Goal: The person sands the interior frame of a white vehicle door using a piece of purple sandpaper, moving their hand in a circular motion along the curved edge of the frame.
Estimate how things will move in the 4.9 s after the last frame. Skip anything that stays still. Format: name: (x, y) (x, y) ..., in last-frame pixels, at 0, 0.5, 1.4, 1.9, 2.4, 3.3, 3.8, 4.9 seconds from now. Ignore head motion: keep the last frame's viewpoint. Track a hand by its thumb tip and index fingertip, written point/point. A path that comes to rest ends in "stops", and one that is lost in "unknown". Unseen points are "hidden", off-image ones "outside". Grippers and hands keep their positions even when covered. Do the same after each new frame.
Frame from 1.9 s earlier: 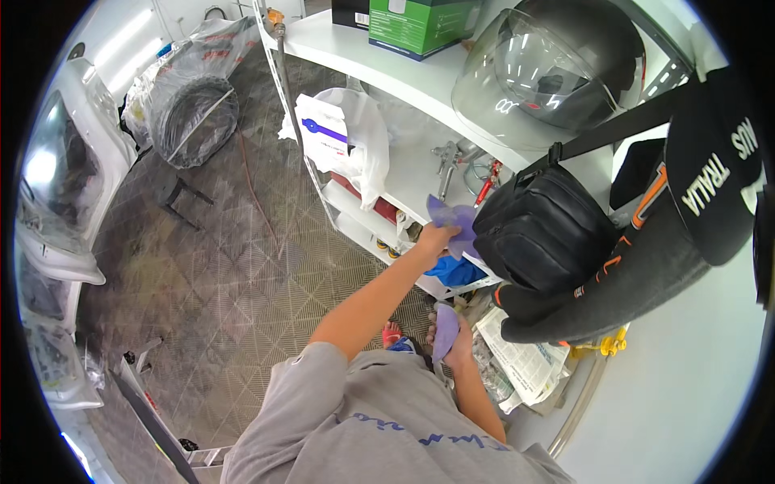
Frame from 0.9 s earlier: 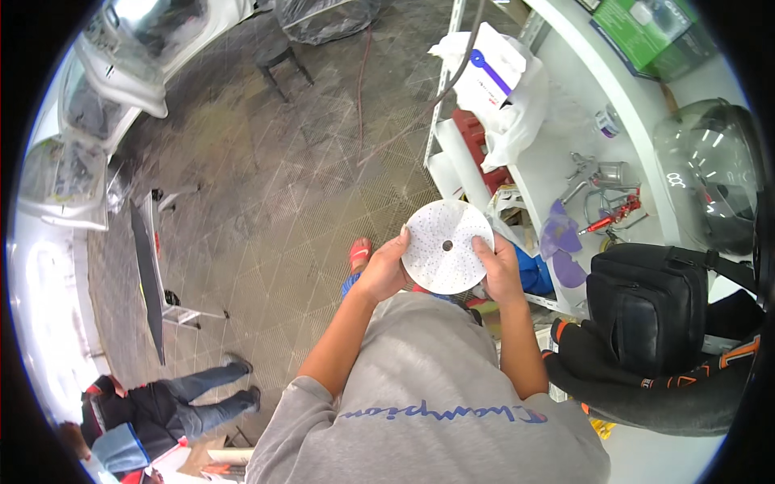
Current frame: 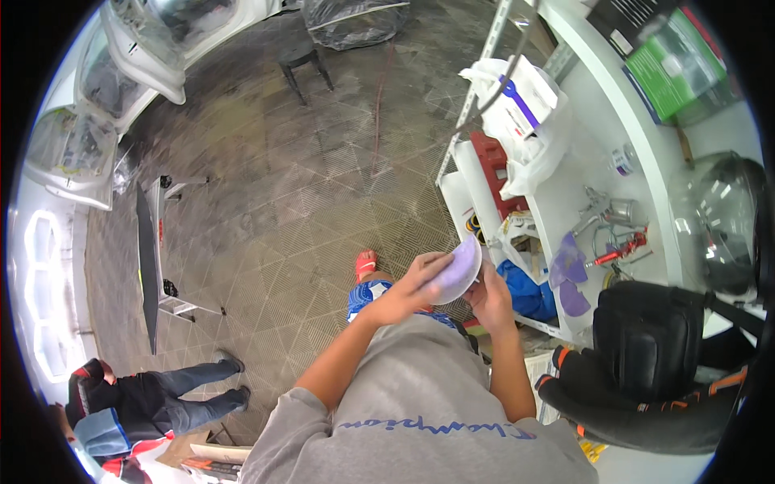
purple sanding disc with white backing: (455, 271) (370, 225) (241, 96) (230, 58) (245, 17) outside outside outside
left hand: (437, 283)/(451, 257) (354, 229)/(353, 227) (231, 93)/(233, 98) (220, 62)/(223, 68) (237, 24)/(238, 29) (230, 51)/(228, 56) (233, 42)/(232, 48) (233, 43)/(232, 49)
right hand: (487, 266)/(469, 257) (382, 209)/(381, 207) (242, 92)/(244, 93) (226, 57)/(227, 61) (243, 17)/(238, 22) outside stops

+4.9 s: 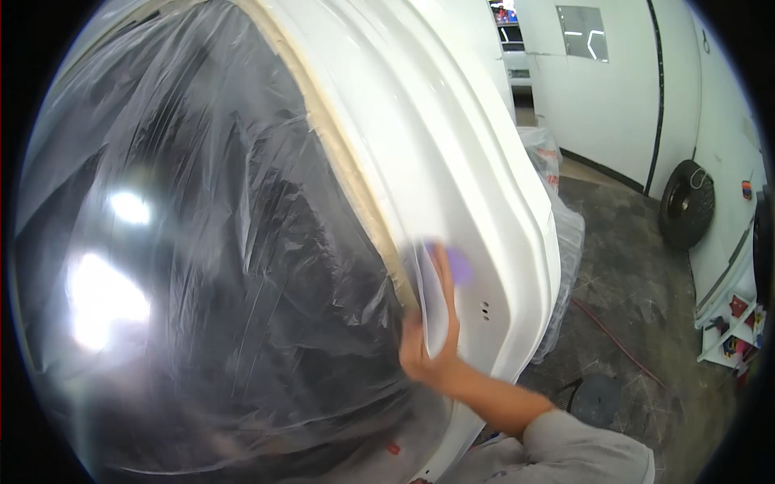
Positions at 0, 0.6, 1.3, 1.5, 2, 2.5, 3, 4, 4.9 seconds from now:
purple sanding disc with white backing: (434, 284) (366, 194) (471, 406) (479, 407) (452, 326) (363, 141) (339, 92) (321, 68) (387, 186)
left hand: (441, 456)/(441, 461) (471, 438)/(476, 440) (458, 423)/(468, 406) (467, 415)/(468, 400) (436, 292)/(391, 256) (380, 153)/(353, 92) (362, 108)/(330, 64) (362, 82)/(311, 55) (421, 203)/(378, 160)
right hand: (405, 289)/(422, 234) (387, 263)/(394, 187) (492, 412)/(481, 407) (502, 403)/(492, 398) (539, 318)/(537, 305) (552, 279)/(551, 268) stops

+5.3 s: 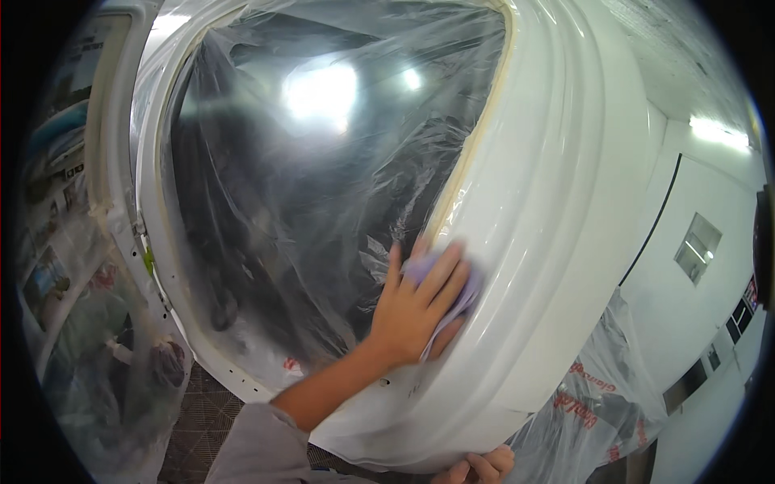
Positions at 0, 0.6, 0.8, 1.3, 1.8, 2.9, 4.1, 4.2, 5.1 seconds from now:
purple sanding disc with white backing: (446, 288) (417, 317) (466, 238) (502, 144) (463, 239) (432, 308) (352, 404) (320, 412) (344, 425)
left hand: (456, 320)/(461, 271) (428, 317)/(431, 278) (461, 269)/(474, 217) (492, 186)/(512, 137) (465, 282)/(488, 228) (446, 299)/(452, 258) (377, 410)/(387, 385) (356, 416)/(366, 390) (389, 278)/(433, 221)
right hand: (462, 463)/(469, 458) (462, 458)/(468, 453) (463, 462)/(468, 458) (461, 461)/(469, 458) (457, 466)/(467, 463) (463, 466)/(466, 464) (436, 478)/(444, 476) outside/(400, 476) (332, 425)/(341, 418)

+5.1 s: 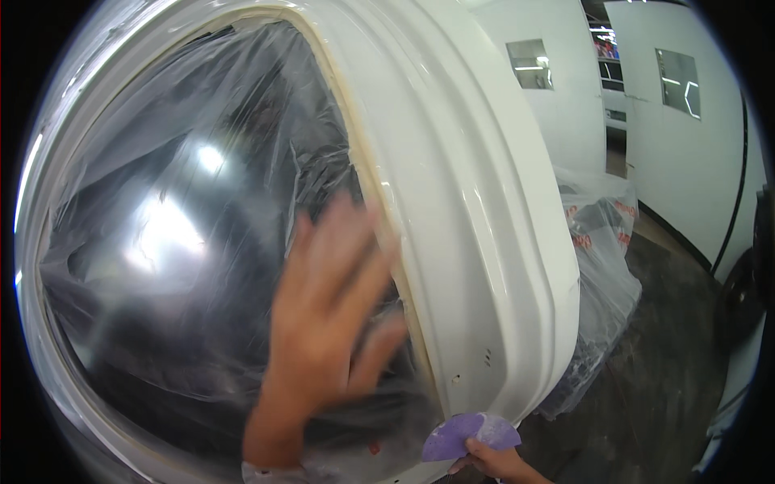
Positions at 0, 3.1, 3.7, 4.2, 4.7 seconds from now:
purple sanding disc with white backing: (467, 434) (396, 354) (417, 380) (408, 324) (394, 299)
right hand: (462, 444)/(458, 434) (406, 373)/(426, 341) (404, 372)/(417, 344) (412, 330)/(428, 290) (407, 319)/(422, 274)

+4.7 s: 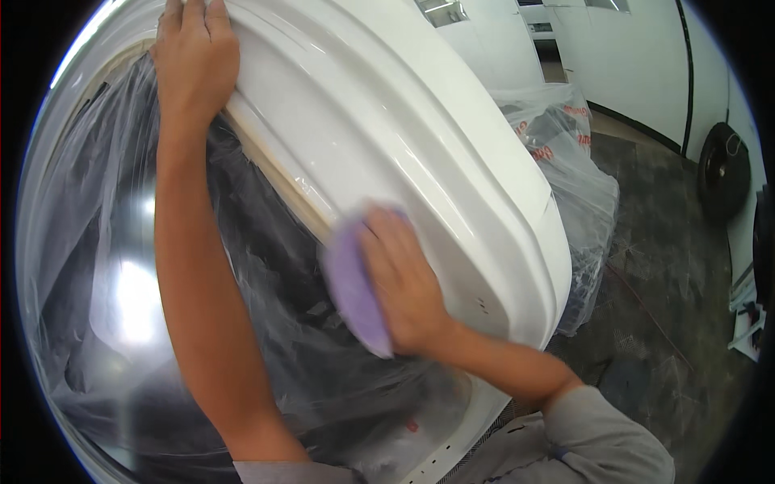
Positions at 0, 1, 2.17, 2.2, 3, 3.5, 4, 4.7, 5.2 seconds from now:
purple sanding disc with white backing: (358, 278) (538, 392) (391, 248) (388, 246) (372, 169) (297, 98) (244, 42) (445, 276) (389, 188)
left hand: (219, 0)/outside (483, 365)/(471, 338) (417, 264)/(373, 215) (414, 263)/(370, 214) (379, 171)/(295, 132) (345, 119)/(259, 104) (304, 50)/(220, 50) (471, 257)/(395, 235) (416, 211)/(343, 166)
right hand: (381, 293)/(377, 243) (531, 393)/(527, 376) (560, 299)/(558, 290) (559, 297)/(559, 288) (559, 301)/(558, 291) (559, 306)/(559, 298) (561, 307)/(559, 298) (568, 311)/(561, 305) (572, 309)/(562, 303)

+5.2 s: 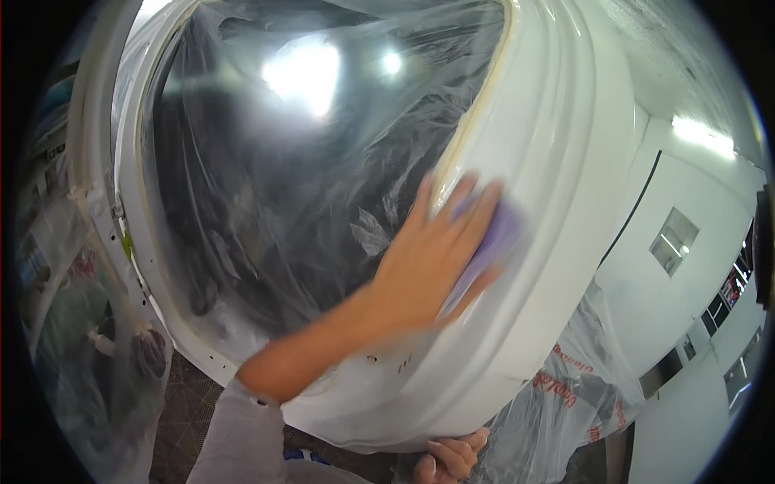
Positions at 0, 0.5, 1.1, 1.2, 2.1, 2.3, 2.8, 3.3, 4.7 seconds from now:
purple sanding disc with white backing: (487, 244) (458, 269) (555, 63) (551, 81) (451, 250) (498, 171) (508, 171) (343, 417) (510, 312)
left hand: (477, 275)/(490, 201) (473, 288)/(475, 227) (572, 97)/(549, 59) (570, 118)/(549, 68) (456, 271)/(466, 228) (490, 217)/(508, 157) (514, 203)/(518, 149) (359, 425)/(379, 393) (432, 431)/(439, 383)
right hand: (428, 456)/(431, 445) (422, 452)/(426, 443) (421, 452)/(427, 444) (423, 450)/(428, 443) (426, 446)/(429, 441) (426, 447)/(429, 440) (422, 448)/(426, 443) (410, 468)/(416, 455) (512, 333)/(498, 292)

